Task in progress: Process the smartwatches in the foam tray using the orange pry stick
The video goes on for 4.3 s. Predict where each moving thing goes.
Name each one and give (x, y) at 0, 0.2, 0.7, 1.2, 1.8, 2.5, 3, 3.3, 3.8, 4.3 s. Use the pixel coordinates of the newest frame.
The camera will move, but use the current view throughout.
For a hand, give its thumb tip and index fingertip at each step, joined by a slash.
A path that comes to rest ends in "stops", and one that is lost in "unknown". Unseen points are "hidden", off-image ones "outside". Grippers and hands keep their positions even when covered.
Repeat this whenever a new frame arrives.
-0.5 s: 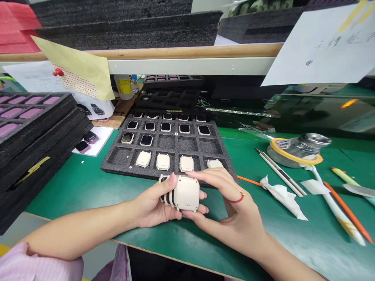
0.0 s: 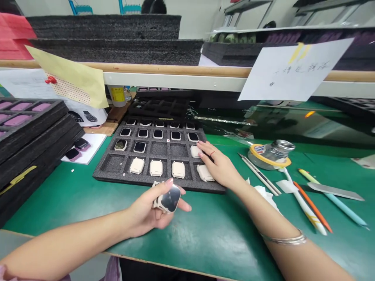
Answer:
cream smartwatch: (155, 195) (157, 195) (155, 197) (157, 199) (156, 199) (155, 199) (156, 200) (156, 200) (157, 203) (156, 199)
clear screen film: hidden hidden hidden (188, 185) (175, 172) (193, 170) (188, 181) (180, 189) hidden hidden
left hand: (176, 180)/(183, 193) (176, 181)/(185, 190) (169, 170)/(179, 188) (171, 171)/(183, 188) (169, 171)/(184, 187) (169, 172)/(183, 187) (171, 173)/(183, 189) (170, 173)/(184, 190) (171, 176)/(182, 197) (172, 176)/(180, 192)
right hand: (199, 151)/(196, 143) (210, 151)/(202, 145) (173, 204)/(176, 201) (192, 179)/(192, 185) (173, 213)/(178, 171) (200, 180)/(195, 182) (199, 184)/(191, 185) (203, 208)/(186, 196) (170, 214)/(170, 185) (172, 212)/(177, 181)

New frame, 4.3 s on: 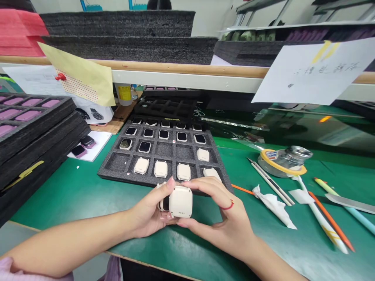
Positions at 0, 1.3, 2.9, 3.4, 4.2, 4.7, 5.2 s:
cream smartwatch: (181, 202) (184, 151) stops
cream smartwatch: (166, 201) (185, 205) hidden hidden (180, 203) stops
cream smartwatch: (161, 201) (168, 204) hidden hidden (165, 205) stops
clear screen film: hidden hidden (187, 171) (186, 170) (198, 175) (199, 190) (206, 173)
left hand: (179, 179)/(186, 196) (185, 182)/(192, 203) unknown
right hand: (177, 216)/(184, 185) (186, 172)/(183, 156) (180, 211)/(187, 170) (184, 215)/(187, 165) (204, 173)/(203, 176) (204, 176)/(204, 178) (207, 175)/(206, 176)

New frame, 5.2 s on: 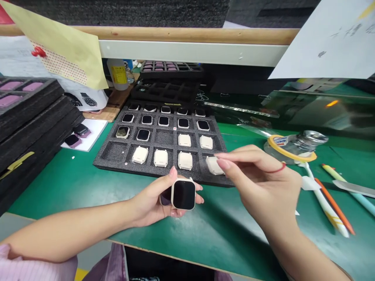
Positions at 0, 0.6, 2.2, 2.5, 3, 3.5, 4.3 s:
cream smartwatch: (183, 194) (185, 195) (188, 151) (161, 136) stops
cream smartwatch: (166, 195) (167, 196) (169, 199) (173, 209) (177, 195) (180, 184) (178, 191)
left hand: (180, 164)/(199, 192) (181, 167)/(199, 192) (190, 180)/(188, 198) (189, 180)/(183, 210) unknown
right hand: (212, 164)/(211, 166) (213, 163)/(210, 161) (181, 157)/(182, 142) (161, 139)/(158, 129) (183, 160)/(177, 152) (174, 204)/(182, 193) (174, 209)/(173, 178)

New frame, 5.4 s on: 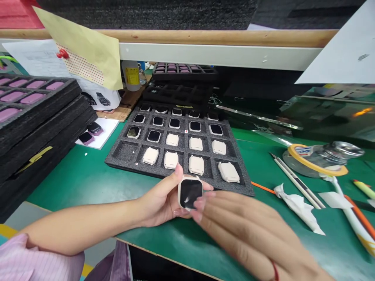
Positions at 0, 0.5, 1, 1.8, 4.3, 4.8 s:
cream smartwatch: (190, 194) (191, 193) (190, 193) (188, 193) (127, 152) (127, 152)
clear screen film: hidden (223, 171) (199, 188) hidden hidden hidden
left hand: (183, 161)/(207, 190) (186, 162)/(208, 191) (184, 161)/(206, 191) (188, 163)/(199, 195) unknown

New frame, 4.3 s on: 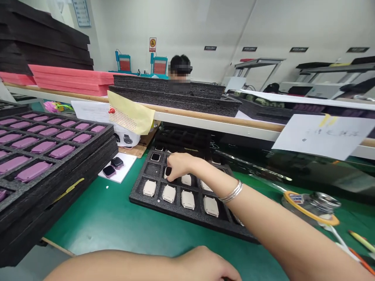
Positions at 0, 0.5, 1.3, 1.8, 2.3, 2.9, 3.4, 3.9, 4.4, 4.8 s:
stack of cream smartwatches: hidden (186, 158) (218, 161) (222, 168) (225, 215) (233, 230) (234, 231) (233, 229) (233, 234) (228, 238)
right hand: (169, 175)/(170, 169) (187, 164)/(188, 159) (215, 164)/(215, 159) (218, 167)/(217, 162) (213, 223)/(214, 199) (215, 238)/(231, 190) (214, 242)/(231, 187) (217, 244)/(228, 187) (217, 253)/(232, 189) (215, 253)/(232, 199)

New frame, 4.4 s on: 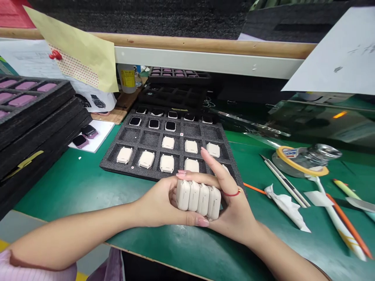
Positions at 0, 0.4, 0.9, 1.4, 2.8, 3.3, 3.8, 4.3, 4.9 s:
stack of cream smartwatches: (198, 198) (191, 203) (191, 208) (200, 199) (196, 197) (189, 200) (190, 208) (194, 203) (181, 191)
left hand: (215, 229)/(210, 203) (217, 230)/(211, 202) (213, 223)/(219, 196) (214, 234)/(205, 174) (204, 199)/(197, 189) (214, 225)/(205, 195) (207, 225)/(210, 196) (206, 224)/(213, 187) (193, 181)/(204, 187)
right hand: (179, 216)/(202, 150) (176, 216)/(197, 162) (225, 192)/(188, 154) (178, 210)/(209, 147) (181, 198)/(206, 148) (177, 205)/(199, 160) (232, 165)/(199, 149) (174, 220)/(188, 152) (186, 207)/(190, 180)

